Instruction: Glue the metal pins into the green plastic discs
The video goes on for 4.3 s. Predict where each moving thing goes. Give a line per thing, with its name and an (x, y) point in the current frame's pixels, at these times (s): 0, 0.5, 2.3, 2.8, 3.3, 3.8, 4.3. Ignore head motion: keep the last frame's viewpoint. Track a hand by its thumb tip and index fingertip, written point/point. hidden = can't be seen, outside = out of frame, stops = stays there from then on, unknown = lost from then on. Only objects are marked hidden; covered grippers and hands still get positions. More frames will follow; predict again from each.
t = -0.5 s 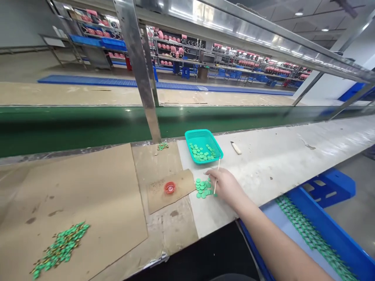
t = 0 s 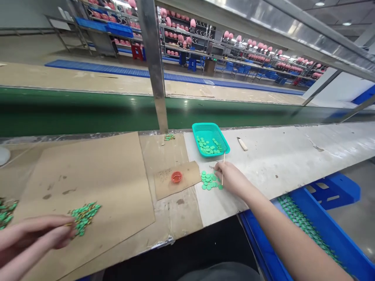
wooden glue applicator with needle tip: (223, 170) (206, 202) (197, 174) (196, 175) (195, 191) (195, 210) (196, 209)
right hand: (211, 173)/(213, 172) (194, 204)/(190, 207) (181, 177)/(178, 181) (180, 179)/(178, 183) unknown

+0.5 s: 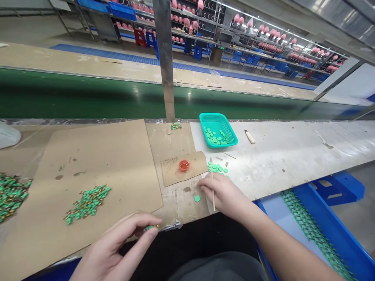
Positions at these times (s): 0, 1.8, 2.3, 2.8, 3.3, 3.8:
wooden glue applicator with needle tip: (213, 190) (207, 161) (205, 163) (205, 177) (204, 196) (205, 195)
left hand: (153, 230)/(148, 227) (195, 211)/(195, 219) (194, 211)/(196, 219) (196, 214)/(197, 217) (194, 219)/(200, 214) (194, 219)/(199, 216)
right hand: (201, 191)/(197, 194) (190, 164)/(187, 168) (188, 166)/(186, 169) unknown

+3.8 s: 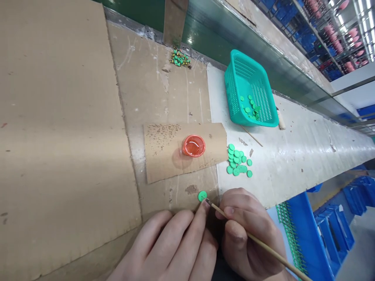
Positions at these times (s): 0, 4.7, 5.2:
wooden glue applicator with needle tip: (255, 240) (233, 221) (226, 219)
green plastic disc: (203, 196) (209, 212) (211, 215)
right hand: (235, 224)/(222, 218) (220, 212)/(227, 237) (216, 214)/(224, 234)

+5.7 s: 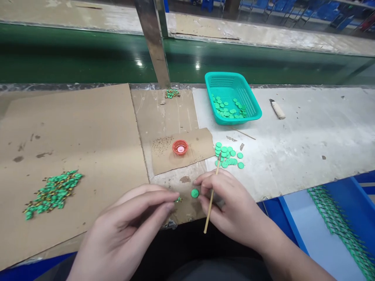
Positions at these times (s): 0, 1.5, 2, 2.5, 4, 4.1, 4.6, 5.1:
wooden glue applicator with needle tip: (212, 194) (251, 173) (254, 169) (256, 170) (211, 155) (207, 159) (239, 162) (233, 170)
left hand: (169, 206)/(171, 203) (186, 199)/(193, 192) (184, 199)/(191, 192) (186, 199)/(196, 194) (191, 197)/(198, 198) (192, 196)/(199, 197) (191, 195)/(198, 194) (192, 195)/(201, 196)
right hand: (206, 195)/(207, 202) (239, 187)/(230, 177) (243, 182)/(245, 182) (241, 185)/(260, 182) (206, 187)/(203, 200) (204, 189)/(203, 202) (213, 189)/(210, 196) (205, 198)/(204, 203)

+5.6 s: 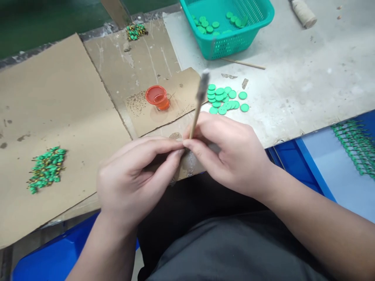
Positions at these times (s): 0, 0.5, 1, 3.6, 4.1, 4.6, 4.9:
wooden glue applicator with needle tip: (199, 105) (264, 75) (254, 89) hidden (223, 108) (214, 147) (213, 147)
green plastic disc: (187, 147) (187, 147) (181, 155) (284, 63) stops
metal pin with green head: hidden (182, 146) (177, 149) (292, 54) stops
left hand: (177, 150)/(185, 149) (173, 148)/(180, 145) (168, 147)/(171, 145) unknown
right hand: (187, 142)/(190, 153) (215, 122)/(217, 127) (212, 129)/(213, 131) unknown

